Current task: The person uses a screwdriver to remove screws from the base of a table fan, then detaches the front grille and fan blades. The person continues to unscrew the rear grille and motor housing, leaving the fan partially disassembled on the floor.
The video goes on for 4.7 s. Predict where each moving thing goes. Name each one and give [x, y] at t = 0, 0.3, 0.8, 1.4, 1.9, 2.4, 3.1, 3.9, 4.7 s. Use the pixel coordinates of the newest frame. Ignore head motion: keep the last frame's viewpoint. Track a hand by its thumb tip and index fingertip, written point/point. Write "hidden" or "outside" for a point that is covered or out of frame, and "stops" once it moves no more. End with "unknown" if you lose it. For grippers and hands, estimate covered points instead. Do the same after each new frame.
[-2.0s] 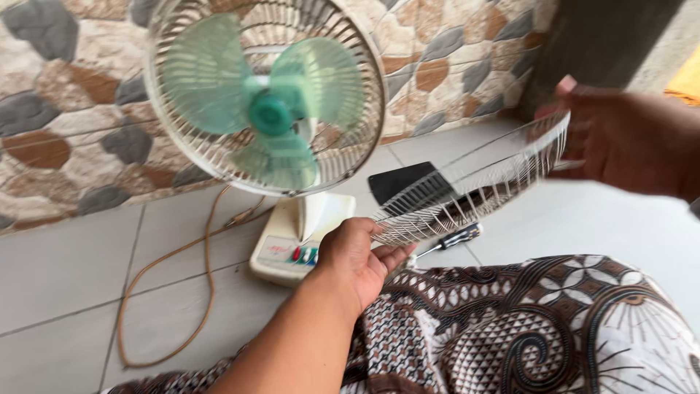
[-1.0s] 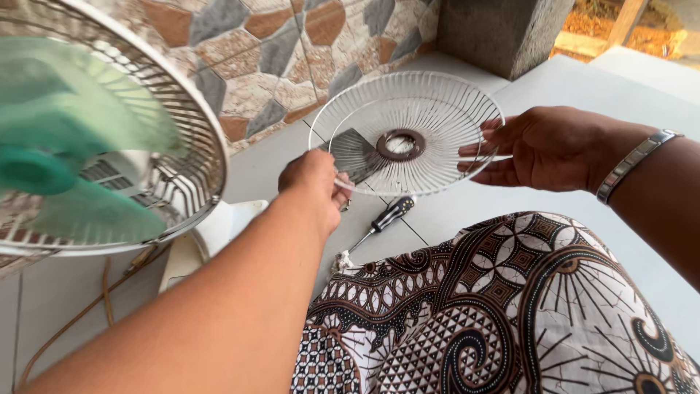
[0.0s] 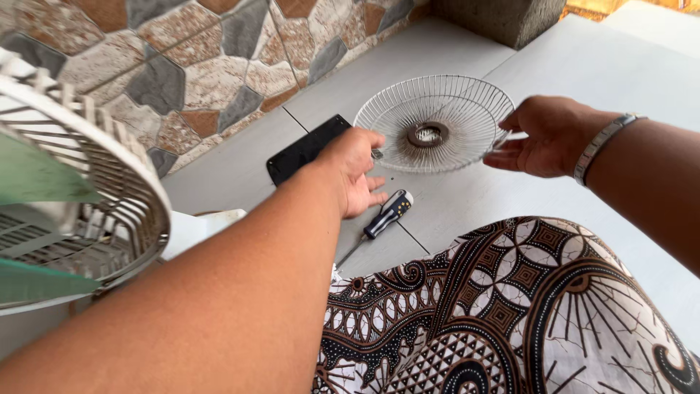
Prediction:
white wire front fan grille: [432, 125] [398, 159] stops
green three-blade fan propeller: [27, 224] [27, 224] [27, 224] [27, 224] outside [26, 168] [32, 174] [42, 145] [75, 150]
white table fan body with rear grille: [82, 224] [82, 224] [82, 224] [82, 224] [47, 229] outside outside stops
left hand: [384, 140]/[370, 146] [368, 159]/[365, 164] [220, 221]/[256, 219] outside outside outside outside outside/[8, 197] outside/[29, 197]
right hand: [511, 122]/[498, 130] [512, 129]/[508, 132] [290, 178]/[290, 182] outside outside/[5, 204] outside/[26, 157] outside/[47, 143] outside/[18, 135] outside

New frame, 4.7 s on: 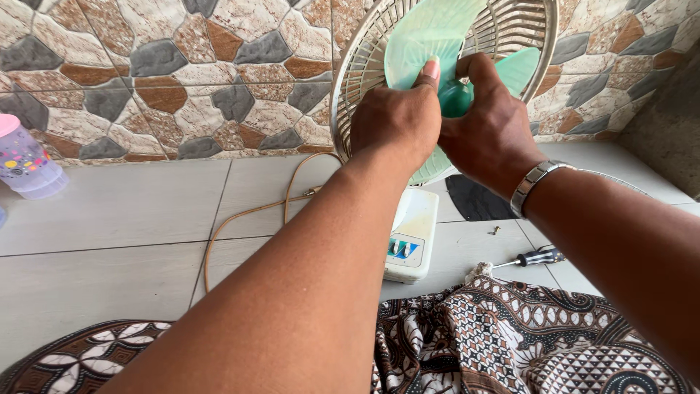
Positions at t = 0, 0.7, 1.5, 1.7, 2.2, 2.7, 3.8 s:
green three-blade fan propeller: [453, 96] [440, 100] [448, 98] [449, 100] [451, 110] [461, 112] [472, 115]
left hand: [432, 63]/[403, 107] [434, 62]/[409, 107] [438, 61]/[425, 114] [441, 64]/[419, 93] [452, 78]/[442, 104] [445, 97]/[438, 112] [424, 74]/[418, 100]
right hand: [415, 114]/[455, 76] [441, 108]/[461, 67] [423, 126]/[459, 84] [431, 131]/[475, 99] [424, 151]/[464, 105] [436, 140]/[458, 102] [507, 115]/[511, 110]

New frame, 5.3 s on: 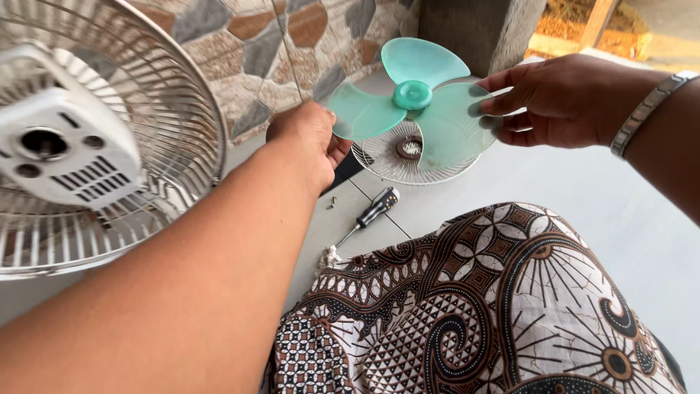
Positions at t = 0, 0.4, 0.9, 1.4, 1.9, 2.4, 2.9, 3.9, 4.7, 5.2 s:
green three-blade fan propeller: [412, 96] [424, 103] [417, 115] [297, 256] stops
white table fan body with rear grille: [93, 181] [93, 181] [93, 181] [93, 181] [93, 181] [93, 181] [93, 181] [93, 181] [74, 198] [97, 182]
black and white handled screwdriver: [372, 213] [372, 213] [372, 213] [372, 213] [372, 213] [372, 213] [372, 213] [389, 212] [340, 212] [240, 211]
left hand: [330, 113]/[331, 111] [345, 141]/[346, 137] [357, 134]/[352, 139] [363, 151]/[364, 162] [273, 191]/[288, 189] [201, 221]/[213, 215] [278, 213]/[291, 213] [296, 223]/[308, 223] [124, 224]/[142, 210] [143, 224]/[153, 209]
right hand: [489, 98]/[480, 97] [480, 115]/[469, 118] [468, 130]/[457, 139] [469, 134]/[465, 137] [321, 157]/[315, 160] [215, 179]/[210, 182] [357, 200]/[357, 197] [391, 224]/[390, 207] [308, 214]/[336, 220] [191, 201]/[211, 183]

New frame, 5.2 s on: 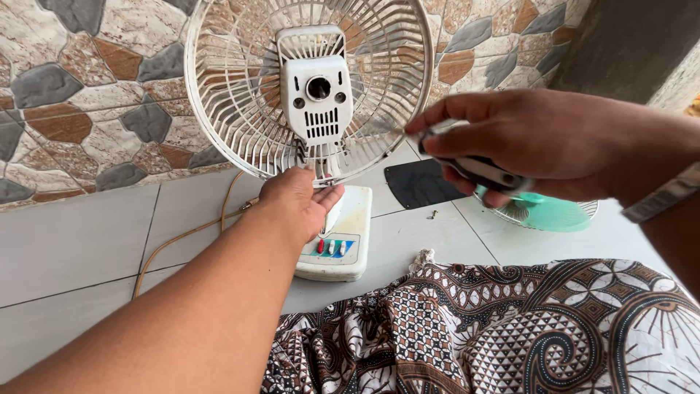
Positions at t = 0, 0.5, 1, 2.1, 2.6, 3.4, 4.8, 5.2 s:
white table fan body with rear grille: [322, 125] [339, 110] [343, 106] [343, 105] [342, 104] [344, 107] stops
black and white handled screwdriver: [465, 164] [421, 137] [412, 132] [413, 130] [418, 120] [421, 118] [416, 118] [422, 130]
left hand: [311, 170]/[314, 163] [326, 168]/[322, 162] [333, 163]/[324, 152] [329, 159]/[326, 154] [328, 160]/[329, 152] [331, 158]/[329, 155] [328, 159]/[329, 155] [329, 166]/[330, 158]
right hand: [442, 146]/[430, 144] [404, 117]/[395, 116] [396, 108]/[389, 113] [396, 111]/[390, 111] [396, 95]/[394, 107] [390, 90]/[394, 115] [412, 82]/[389, 119] [391, 127]/[394, 126]

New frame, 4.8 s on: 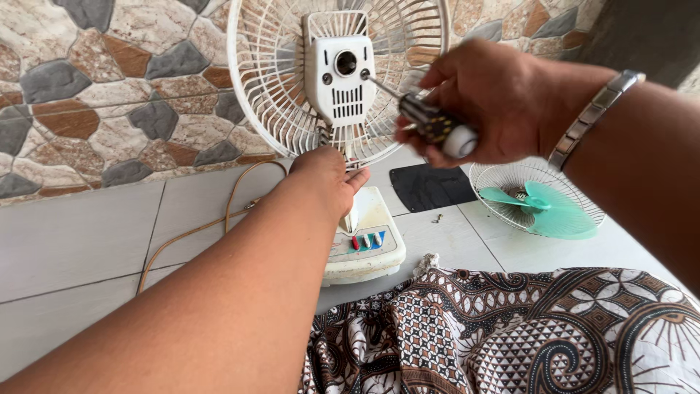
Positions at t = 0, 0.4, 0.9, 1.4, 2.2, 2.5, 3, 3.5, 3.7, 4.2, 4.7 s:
black and white handled screwdriver: [424, 116] [430, 129] [427, 142] [425, 150] [424, 155] [416, 152] [416, 155] [418, 159] [416, 158] [414, 157] [410, 158]
left hand: [331, 157]/[332, 153] [332, 163]/[333, 156] [332, 167]/[336, 159] stops
right hand: [421, 80]/[396, 117] [398, 125]/[401, 124] [398, 119]/[397, 129] [399, 128]/[400, 138] [404, 123]/[395, 131] [423, 125]/[401, 131] [422, 119]/[393, 122] [417, 127]/[390, 126] [416, 127]/[388, 126] [417, 128]/[390, 128] [409, 125]/[385, 126]

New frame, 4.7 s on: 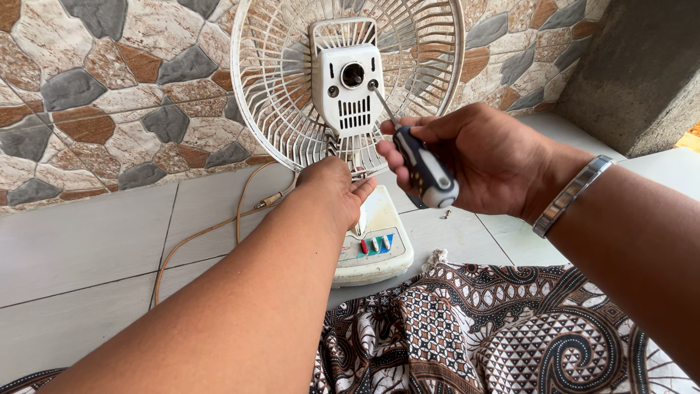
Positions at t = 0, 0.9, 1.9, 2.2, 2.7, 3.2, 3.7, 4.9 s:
black and white handled screwdriver: [417, 156] [429, 134] [422, 120] [424, 135] [433, 138] [430, 138] [427, 140] [431, 123]
right hand: [414, 124]/[390, 126] [409, 96]/[390, 122] [411, 85]/[384, 102] [415, 106]/[396, 120] [423, 108]/[398, 120] [432, 110]/[399, 120] [425, 114]/[398, 121] [411, 93]/[401, 112]

